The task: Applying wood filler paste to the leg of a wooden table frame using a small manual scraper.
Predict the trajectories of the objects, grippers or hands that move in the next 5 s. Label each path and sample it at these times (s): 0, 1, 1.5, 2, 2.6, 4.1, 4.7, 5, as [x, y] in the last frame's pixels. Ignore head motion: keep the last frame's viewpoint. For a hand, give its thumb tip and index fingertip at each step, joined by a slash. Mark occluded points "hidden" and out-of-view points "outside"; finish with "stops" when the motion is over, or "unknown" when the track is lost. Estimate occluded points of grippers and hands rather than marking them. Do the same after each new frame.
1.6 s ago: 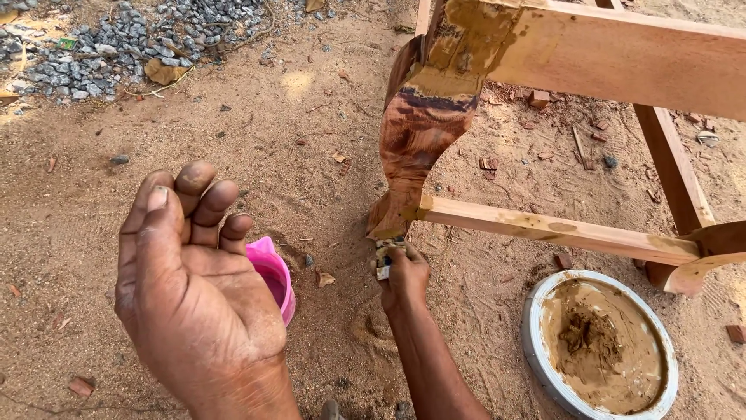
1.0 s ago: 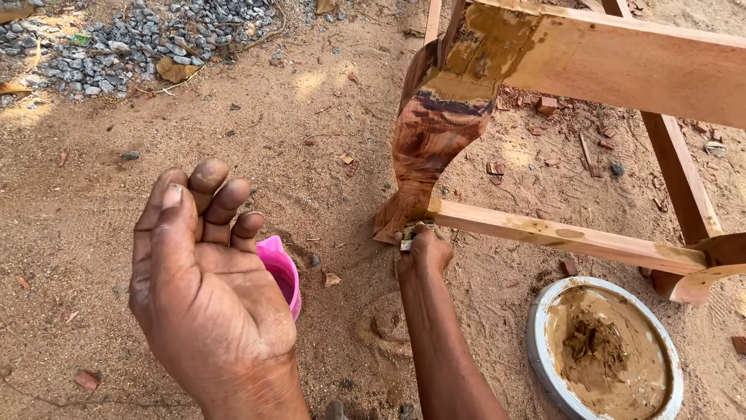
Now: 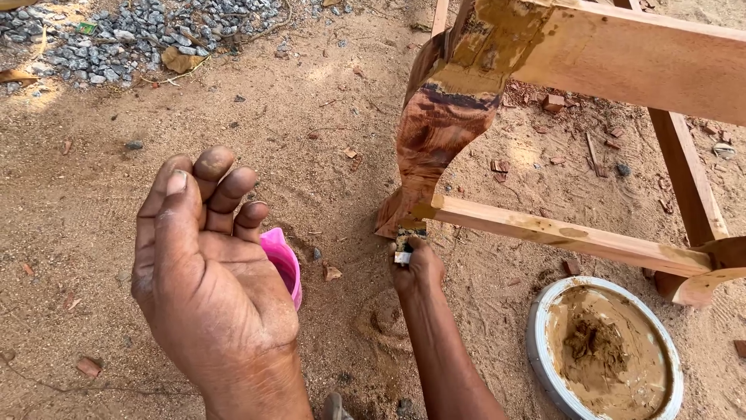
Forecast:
small blue and white scraper: [409, 240] [401, 242] [409, 230] [399, 244] [415, 230] [408, 236] [404, 215] [409, 229]
left hand: [176, 184]/[181, 165] [177, 186]/[182, 164] [179, 187]/[184, 168] [183, 184]/[188, 165] [178, 184]/[185, 164] [167, 188]/[173, 167] [164, 188]/[170, 168] [156, 186]/[164, 164]
right hand: [412, 240]/[410, 235] [408, 240]/[403, 238] [418, 226]/[411, 225] [406, 241]/[414, 232] [418, 227]/[431, 217] [414, 236]/[408, 228] [407, 215]/[412, 200] [410, 230]/[413, 225]

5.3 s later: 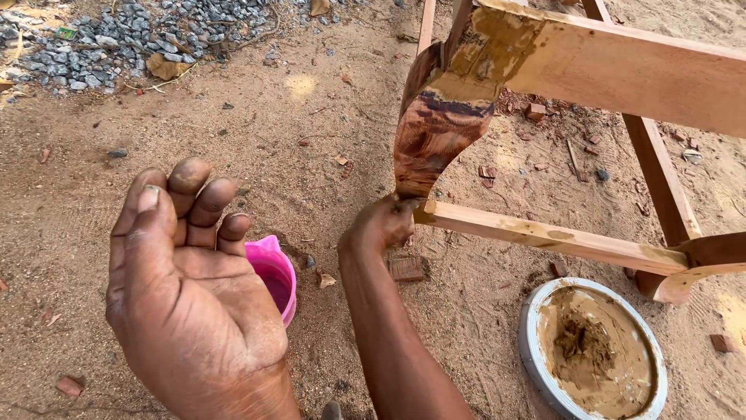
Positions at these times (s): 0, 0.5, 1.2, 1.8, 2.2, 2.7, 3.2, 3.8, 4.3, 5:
small blue and white scraper: [399, 227] [401, 206] [408, 224] [409, 234] [412, 198] [383, 252] [411, 230] [398, 217] [422, 227] [431, 269]
left hand: [149, 201]/[157, 179] [123, 200]/[140, 179] [99, 225]/[110, 201] [101, 222]/[110, 195] [98, 222]/[116, 195] [74, 235]/[87, 206] [71, 238]/[80, 211] [63, 240]/[74, 211] [58, 232]/[69, 202] [94, 215]/[103, 188]
right hand: [395, 199]/[390, 192] [382, 222]/[400, 205] [412, 222]/[418, 212] [397, 237]/[407, 225] [394, 203]/[391, 200] [379, 254]/[384, 242] [413, 232]/[418, 222] [395, 225]/[407, 207] [425, 232]/[425, 224] [441, 265]/[431, 262]

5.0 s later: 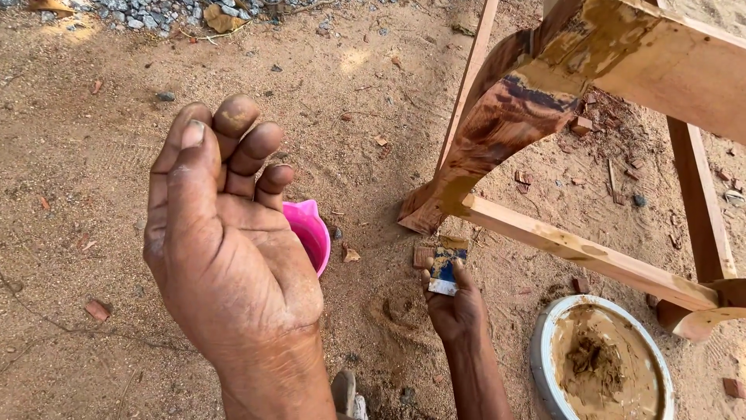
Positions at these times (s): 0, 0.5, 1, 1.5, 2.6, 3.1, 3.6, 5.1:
small blue and white scraper: [448, 265] [445, 257] [452, 243] [435, 234] [441, 244] [427, 229] [437, 235] [407, 233]
left hand: [192, 138]/[199, 114] [195, 139]/[206, 116] [177, 140]/[183, 113] [148, 141]/[164, 112] [108, 159]/[122, 124] [109, 156]/[126, 121] [99, 160]/[117, 125] [122, 146]/[141, 116]
right hand: [460, 263]/[448, 258] [462, 255]/[449, 249] [437, 256]/[451, 235] [424, 247]/[434, 228] [436, 259]/[440, 240] [412, 234]/[429, 221] [421, 246]/[433, 228] [398, 244]/[414, 229]

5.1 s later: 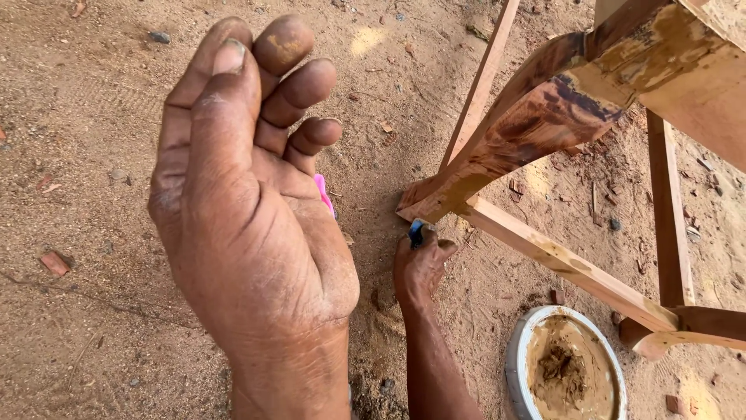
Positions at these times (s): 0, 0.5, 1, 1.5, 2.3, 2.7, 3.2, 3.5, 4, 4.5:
small blue and white scraper: [417, 233] [449, 257] [449, 253] [447, 248] [436, 243] [430, 243] [428, 238] [424, 246] [429, 231] [457, 249]
left hand: [224, 78]/[246, 45] [222, 71]/[247, 38] [276, 91]/[286, 54] [284, 91]/[292, 50] [261, 74]/[276, 37] [252, 72]/[269, 36] [248, 68]/[263, 33] [236, 63]/[249, 32] [236, 63]/[253, 25] [265, 71]/[280, 36]
right hand: [407, 243]/[424, 230] [460, 256]/[450, 251] [464, 251]/[453, 247] [460, 247]/[450, 244] [448, 235]/[436, 237] [444, 234]/[430, 235] [439, 233]/[434, 230] [440, 240]/[430, 236] [438, 229]/[434, 225] [474, 246]/[463, 242]

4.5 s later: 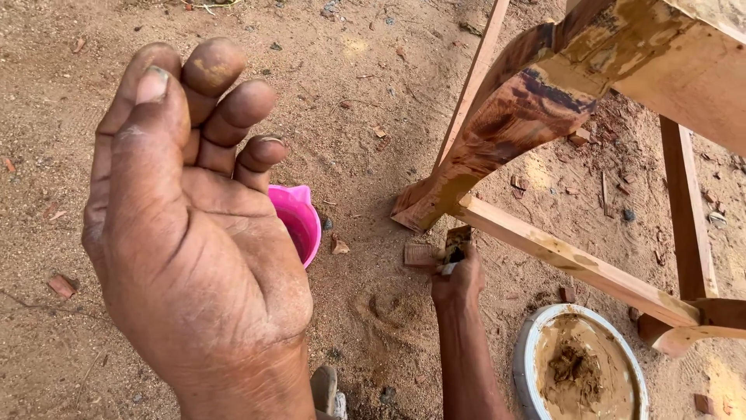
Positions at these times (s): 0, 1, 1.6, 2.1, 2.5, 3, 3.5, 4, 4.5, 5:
small blue and white scraper: [456, 250] [454, 249] [446, 243] [444, 247] [445, 238] [429, 228] [403, 242] [453, 261] [443, 254] [426, 230]
left hand: [159, 109]/[180, 71] [407, 119]/[402, 105] [466, 136]/[463, 131] [401, 122]/[405, 111] [265, 123]/[274, 95] [221, 108]/[241, 80] [184, 112]/[209, 84] [290, 128]/[297, 101] [429, 150]/[427, 141] [448, 156]/[442, 147]
right hand: [472, 246]/[462, 241] [466, 248]/[461, 241] [444, 251]/[448, 239] [444, 261]/[448, 234] [440, 251]/[448, 227] [419, 250]/[430, 225] [406, 268]/[402, 241] [465, 265]/[458, 264] [447, 257]/[441, 256] [430, 238]/[425, 237]

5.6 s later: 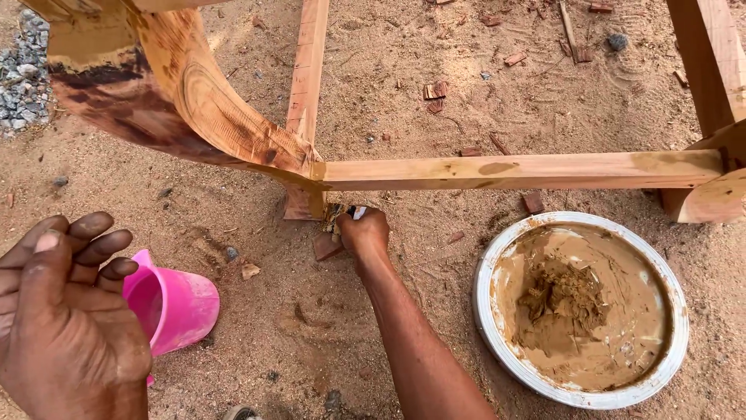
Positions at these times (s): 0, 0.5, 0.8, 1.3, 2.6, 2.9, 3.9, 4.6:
small blue and white scraper: [342, 215] [341, 212] [339, 211] [346, 216] [347, 209] [343, 206] [359, 216] [367, 212]
left hand: [52, 239]/[53, 230] [13, 243]/[19, 231] outside outside outside outside outside outside
right hand: [341, 226]/[353, 223] [338, 227]/[348, 225] [336, 227]/[346, 224] [349, 228]/[355, 227] [343, 219]/[355, 216] [339, 219]/[344, 219] [358, 223]/[372, 219] [364, 218]/[380, 214]

